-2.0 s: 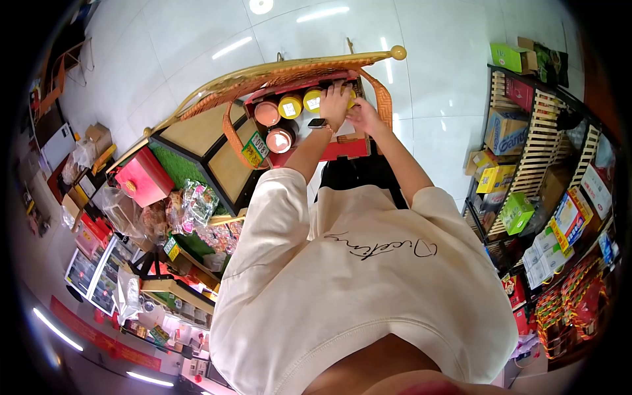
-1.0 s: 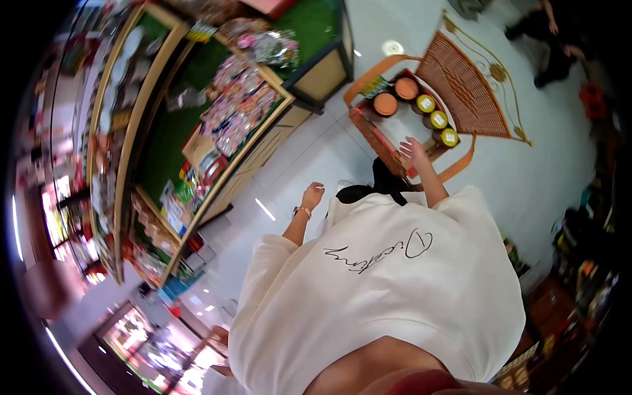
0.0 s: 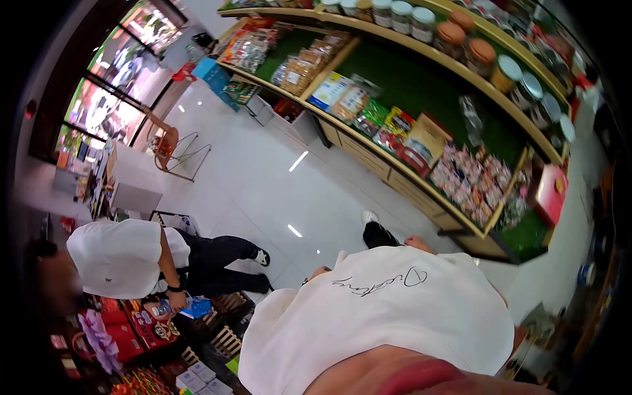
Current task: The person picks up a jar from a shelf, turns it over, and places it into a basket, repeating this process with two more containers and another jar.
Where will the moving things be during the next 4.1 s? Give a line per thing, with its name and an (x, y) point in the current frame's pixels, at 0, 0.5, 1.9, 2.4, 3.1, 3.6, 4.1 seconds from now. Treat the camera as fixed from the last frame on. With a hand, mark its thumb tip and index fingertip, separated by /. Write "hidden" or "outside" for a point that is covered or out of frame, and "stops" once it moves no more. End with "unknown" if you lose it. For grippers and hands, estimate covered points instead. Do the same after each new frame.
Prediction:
clear jar with silver pull-tab lid: hidden hidden (237, 2) (237, 2) (237, 0) (224, 1) (226, 37)
left hand: (330, 267)/(327, 268) (314, 213)/(314, 214) (232, 135)/(234, 139) (228, 70)/(230, 71) (238, 3)/outside (225, 3)/outside (214, 40)/(230, 23)
right hand: (404, 242)/(405, 243) (388, 168)/(389, 171) (282, 104)/(284, 105) (242, 59)/(243, 60) (229, 1)/outside (219, 9)/outside (220, 41)/(230, 35)

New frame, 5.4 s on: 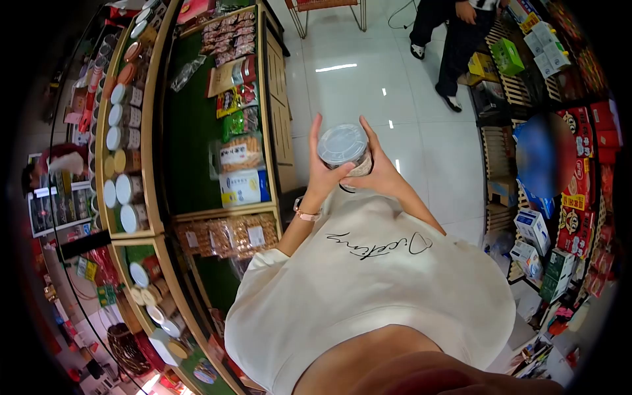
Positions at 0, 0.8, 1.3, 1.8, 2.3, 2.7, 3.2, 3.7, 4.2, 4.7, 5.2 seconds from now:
clear jar with silver pull-tab lid: (345, 149) (309, 9) outside outside outside outside outside outside stops
left hand: (355, 163)/(320, 118) (312, 3)/outside outside outside outside outside outside outside outside outside (342, 24)/(340, 31)
right hand: (345, 181)/(365, 118) (303, 17)/outside outside outside outside outside outside outside outside outside outside

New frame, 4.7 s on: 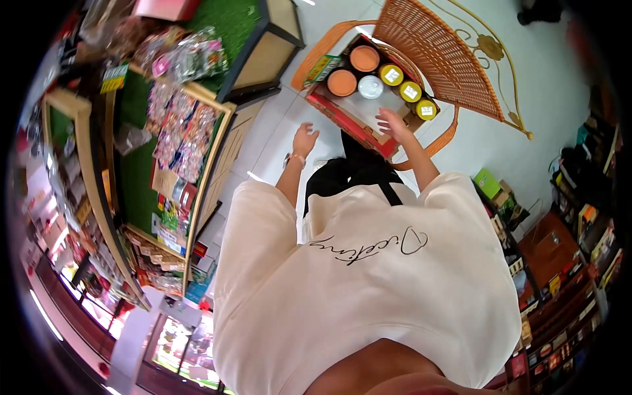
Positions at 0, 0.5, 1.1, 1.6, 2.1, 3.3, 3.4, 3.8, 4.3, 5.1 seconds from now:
peanut jar with colorful blue lid: hidden hidden hidden hidden hidden (137, 304) (137, 304) (137, 304) (136, 305) (156, 324)
left hand: (318, 132)/(311, 124) (281, 236)/(276, 233) (287, 266)/(285, 264) (242, 275)/(242, 273) (232, 297)/(234, 296) (190, 314)/(189, 313) (187, 313)/(186, 312) (170, 310)/(167, 309) (140, 307)/(136, 311) (160, 333)/(148, 326)
right hand: (381, 110)/(379, 109) (302, 171)/(300, 167) (237, 249)/(239, 244) (194, 250)/(196, 247) (187, 289)/(187, 285) (180, 312)/(179, 311) (178, 313)/(176, 312) (159, 309)/(156, 308) (139, 310)/(133, 307) (164, 329)/(154, 330)

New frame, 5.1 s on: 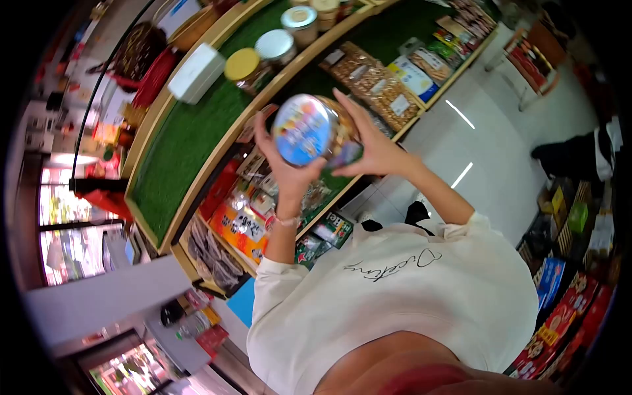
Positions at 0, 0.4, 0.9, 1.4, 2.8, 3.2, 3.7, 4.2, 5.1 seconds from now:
peanut jar with colorful blue lid: (314, 131) (485, 175) (548, 167) (557, 120) (558, 63) (551, 55) (534, 60) (529, 63) (529, 62)
left hand: (329, 158)/(259, 115) (490, 198)/(484, 138) (554, 181)/(552, 139) (561, 126)/(561, 99) (559, 64)/(563, 57) (550, 45)/(548, 48) (532, 54)/(531, 57) (531, 57)/(528, 59) (521, 44)/(520, 46)
right hand: (339, 169)/(340, 94) (480, 206)/(513, 166) (544, 181)/(568, 172) (553, 129)/(570, 125) (562, 68)/(563, 67) (554, 60)/(556, 60) (538, 60)/(538, 62) (529, 66)/(532, 69) (538, 62)/(540, 69)

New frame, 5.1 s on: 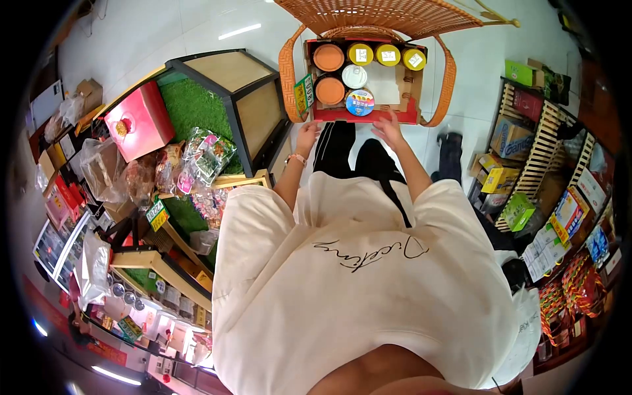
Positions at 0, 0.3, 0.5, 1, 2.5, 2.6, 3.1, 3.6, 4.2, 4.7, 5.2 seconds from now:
gold-lidded nut jar with green label: (276, 355) (276, 355) (276, 355) (276, 355) (276, 355) (276, 355) (276, 355) (276, 355) (276, 355) (275, 356) (296, 365)
left hand: (315, 123)/(318, 123) (303, 147)/(304, 144) (310, 174)/(312, 169) (385, 233)/(385, 229) (380, 282)/(380, 279) (374, 289)/(374, 286) (368, 304)/(367, 299) (350, 325)/(350, 321) (288, 356)/(285, 357) (276, 355)/(272, 359) (299, 368)/(291, 368)
right hand: (376, 124)/(390, 109) (406, 129)/(408, 120) (409, 117)/(405, 108) (387, 149)/(386, 147) (320, 267)/(321, 262) (316, 278)/(317, 272) (321, 308)/(321, 304) (318, 331)/(317, 330) (285, 362)/(280, 362) (279, 360)/(271, 356) (303, 363)/(294, 367)

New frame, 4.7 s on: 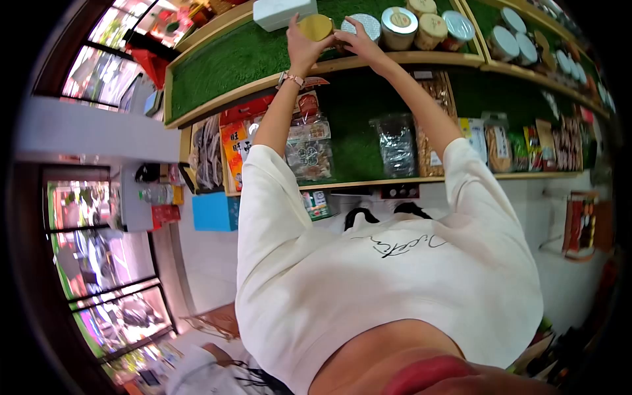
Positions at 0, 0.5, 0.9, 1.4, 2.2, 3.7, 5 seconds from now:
gold-lidded nut jar with green label: (317, 33) (357, 93) (471, 219) (506, 311) (553, 303) (603, 262) (593, 239)
left hand: (333, 40)/(295, 17) (352, 107)/(335, 59) (459, 230)/(490, 181) (507, 327)/(533, 302) (560, 308)/(568, 292) (606, 266)/(610, 255) (599, 239)/(602, 239)
right hand: (336, 35)/(348, 21) (347, 138)/(390, 80) (465, 243)/(504, 226) (501, 326)/(511, 314) (557, 315)/(557, 316) (606, 268)/(606, 268) (594, 244)/(592, 245)

